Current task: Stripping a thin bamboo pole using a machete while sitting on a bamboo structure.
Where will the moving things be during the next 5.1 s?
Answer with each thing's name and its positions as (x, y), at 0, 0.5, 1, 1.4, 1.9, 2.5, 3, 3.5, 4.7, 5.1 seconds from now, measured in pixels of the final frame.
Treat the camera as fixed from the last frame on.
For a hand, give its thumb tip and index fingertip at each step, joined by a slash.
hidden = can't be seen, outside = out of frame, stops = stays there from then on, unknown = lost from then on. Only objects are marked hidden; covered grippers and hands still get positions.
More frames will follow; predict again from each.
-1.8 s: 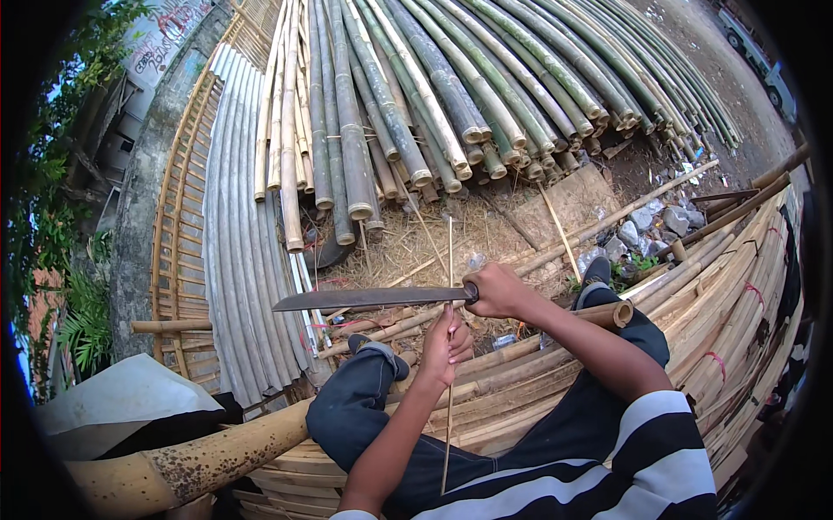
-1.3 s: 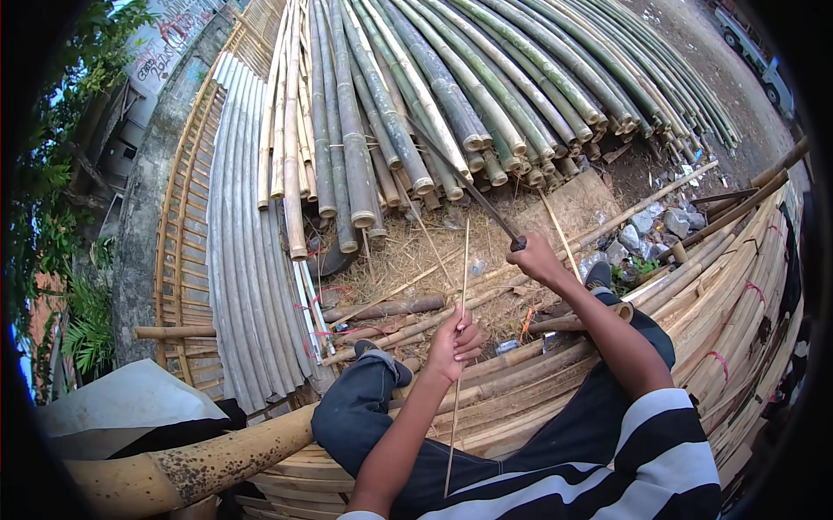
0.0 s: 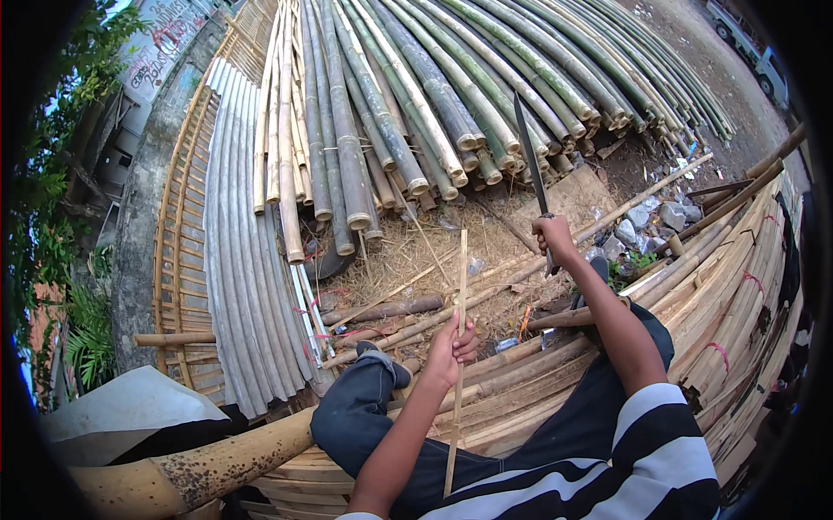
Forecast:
long-bladed machete: (536, 179) (401, 267) (412, 271) (503, 205) (394, 297) (399, 267) (472, 187) (496, 169) (389, 263) (469, 176)
thin bamboo strip: (459, 357) (452, 354) (471, 362) (462, 365) (453, 361) (453, 350) (456, 360) (486, 365) (450, 351) (482, 359)
left hand: (457, 310)/(466, 331) (448, 305)/(457, 321) (464, 305)/(469, 317) (460, 308)/(466, 322) (457, 312)/(462, 325) (450, 306)/(458, 321) (451, 307)/(458, 321) (495, 333)/(498, 348) (448, 299)/(458, 309) (483, 323)/(489, 336)
right hand: (534, 228)/(539, 235) (481, 290)/(488, 282) (483, 285)/(489, 281) (513, 247)/(518, 253) (478, 298)/(484, 290) (473, 292)/(481, 288) (503, 252)/(512, 258) (512, 229)/(520, 236) (484, 278)/(491, 270) (513, 223)/(524, 227)

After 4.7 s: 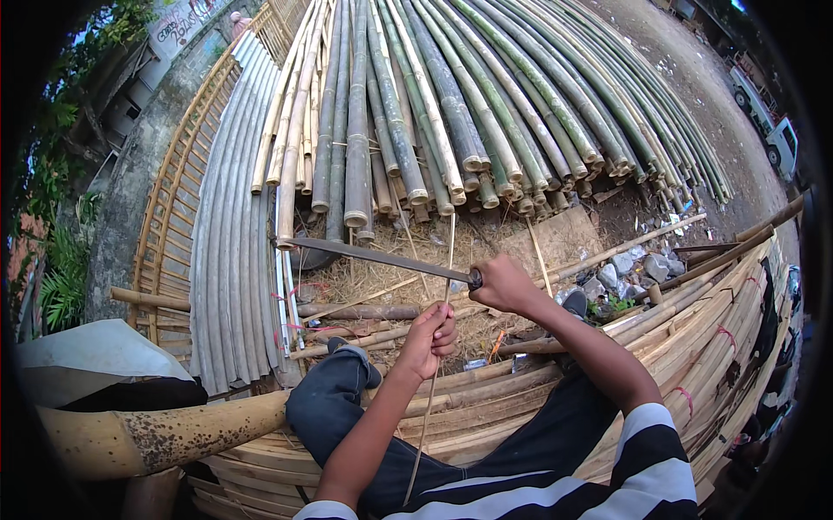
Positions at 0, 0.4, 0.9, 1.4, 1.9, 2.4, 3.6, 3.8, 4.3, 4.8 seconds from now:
long-bladed machete: (391, 260) (478, 194) (479, 190) (403, 235) (505, 194) (398, 243) (536, 206) (501, 187) (524, 198) (493, 185)
thin bamboo strip: (436, 354) (465, 366) (435, 350) (427, 359) (463, 371) (431, 357) (436, 364) (431, 360) (436, 362) (424, 341)
left hand: (443, 304)/(450, 315) (471, 332)/(474, 345) (438, 302)/(452, 312) (429, 299)/(439, 312) (469, 333)/(474, 351) (432, 307)/(440, 322) (443, 309)/(449, 332) (435, 298)/(440, 321) (439, 322)/(444, 345) (429, 294)/(438, 306)
right hand: (479, 290)/(486, 284) (512, 245)/(520, 251) (495, 251)/(501, 258) (466, 290)/(474, 285) (513, 246)/(518, 256) (458, 291)/(469, 286) (537, 254)/(540, 263) (519, 252)/(526, 259) (524, 246)/(526, 252) (509, 246)/(515, 256)

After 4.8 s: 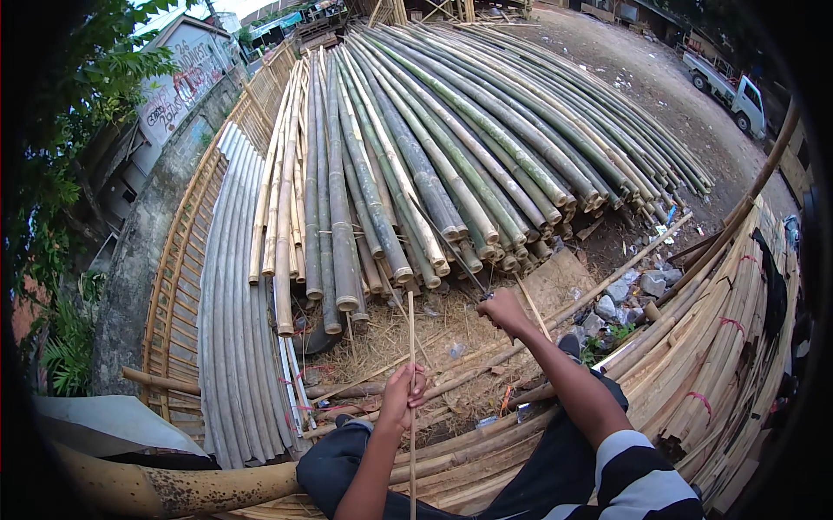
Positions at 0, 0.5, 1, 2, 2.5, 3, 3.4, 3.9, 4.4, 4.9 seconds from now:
long-bladed machete: (458, 257) (388, 289) (437, 275) (429, 267) (434, 235) (434, 263) (438, 246) (445, 228) (403, 280) (402, 303)
thin bamboo strip: (413, 406) (415, 414) (446, 431) (429, 372) (424, 372) (438, 386) (433, 372) (451, 357) (394, 404) (422, 432)
left hand: (411, 364)/(421, 374) (408, 356)/(417, 371) (435, 392)/(444, 408) (430, 366)/(430, 383) (430, 349)/(441, 353) (435, 363)/(443, 375) (432, 360)/(438, 376) (447, 345)/(454, 361) (399, 376)/(412, 381) (423, 382)/(428, 394)
right hand: (481, 310)/(490, 317) (448, 334)/(460, 329) (471, 318)/(479, 319) (472, 326)/(473, 325) (477, 305)/(480, 303) (453, 316)/(460, 317) (453, 308)/(454, 304) (471, 294)/(476, 289) (457, 348)/(464, 336) (457, 352)/(468, 342)

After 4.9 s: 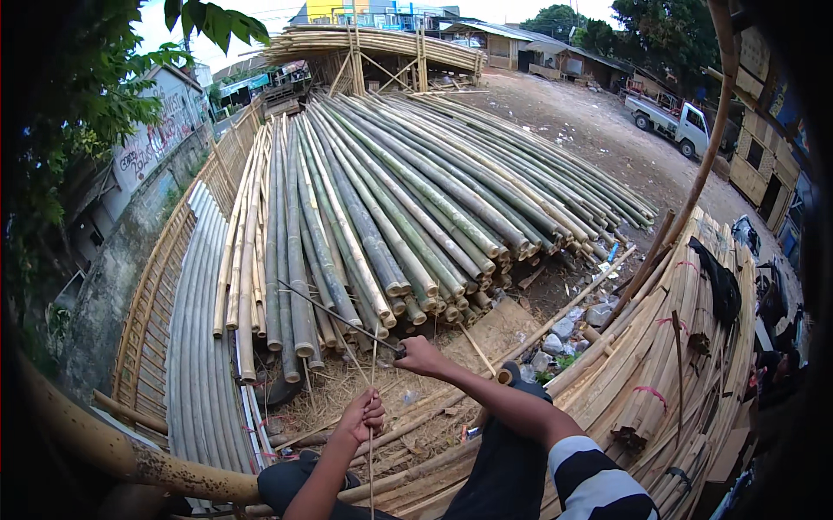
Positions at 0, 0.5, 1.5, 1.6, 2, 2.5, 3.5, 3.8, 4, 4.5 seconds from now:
long-bladed machete: (349, 322) (359, 335) (371, 330) (405, 315) (349, 356) (388, 309) (390, 320) (391, 309) (334, 358) (387, 319)
thin bamboo strip: (371, 432) (374, 408) (382, 421) (386, 413) (373, 412) (378, 426) (384, 424) (373, 421) (367, 425) (365, 424)
left hand: (369, 388)/(373, 397) (370, 380)/(376, 392) (377, 390)/(384, 401) (380, 390)/(386, 402) (367, 386)/(375, 397) (373, 386)/(379, 397) (381, 398)/(385, 414) (371, 391)/(375, 405) (362, 389)/(366, 402) (364, 386)/(369, 399)
right hand: (395, 361)/(405, 355) (396, 370)/(407, 371) (408, 368)/(415, 366) (423, 356)/(430, 358) (393, 378)/(402, 376) (413, 356)/(421, 358) (419, 357)/(424, 360) (416, 355)/(425, 361) (390, 384)/(397, 383) (412, 356)/(417, 361)

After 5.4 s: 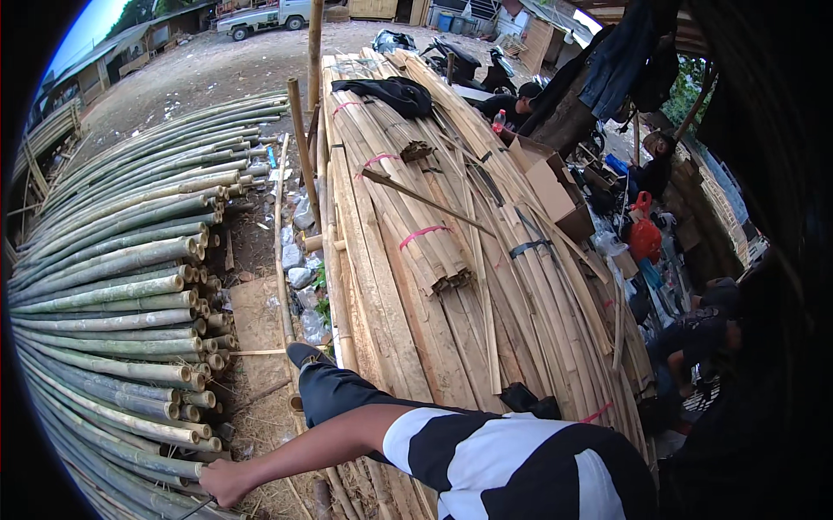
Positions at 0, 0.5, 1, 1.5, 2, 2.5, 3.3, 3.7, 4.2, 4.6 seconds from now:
long-bladed machete: (193, 511) outside (203, 510) (181, 428) (180, 446) outside (197, 490) (173, 449) (179, 422) outside
left hand: outside outside outside outside outside outside outside (249, 517)/outside outside outside
right hand: (226, 492)/(226, 487) (237, 482)/(238, 475) (240, 480)/(243, 470) (222, 436)/(229, 430) (223, 454)/(230, 446) (251, 502)/(251, 493) (239, 471)/(242, 463) (228, 455)/(232, 450) (234, 433)/(238, 431) (252, 498)/(253, 488)

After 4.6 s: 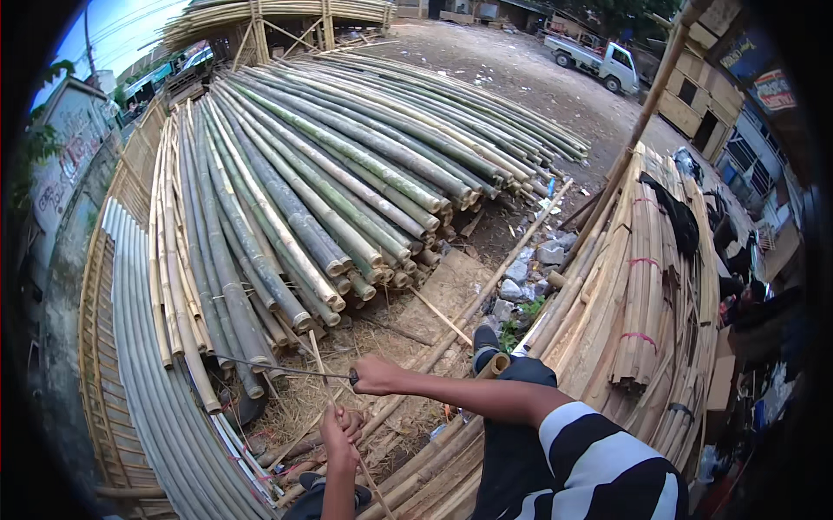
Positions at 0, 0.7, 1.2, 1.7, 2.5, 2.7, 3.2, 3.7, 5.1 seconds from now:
long-bladed machete: (289, 369) (340, 367) (345, 449) (366, 408) (357, 441) (364, 427) (370, 385) (350, 388) (340, 311)
thin bamboo strip: (342, 432) (404, 487) outside (419, 507) (416, 496) (418, 505) (375, 485) (376, 487) (379, 406)
left hand: (331, 401)/(341, 414) (386, 451)/(398, 467) (389, 492)/(404, 507) (403, 476)/(407, 491) (406, 471)/(413, 485) (403, 480)/(411, 493) (365, 467)/(378, 472) (366, 477)/(382, 489) (370, 384)/(381, 387)
right hand: (363, 380)/(369, 375) (425, 391)/(428, 385) (426, 446)/(432, 436) (426, 439)/(432, 434) (424, 448)/(428, 441) (424, 435)/(427, 429) (419, 413)/(426, 407) (400, 418)/(404, 409) (373, 363)/(377, 363)

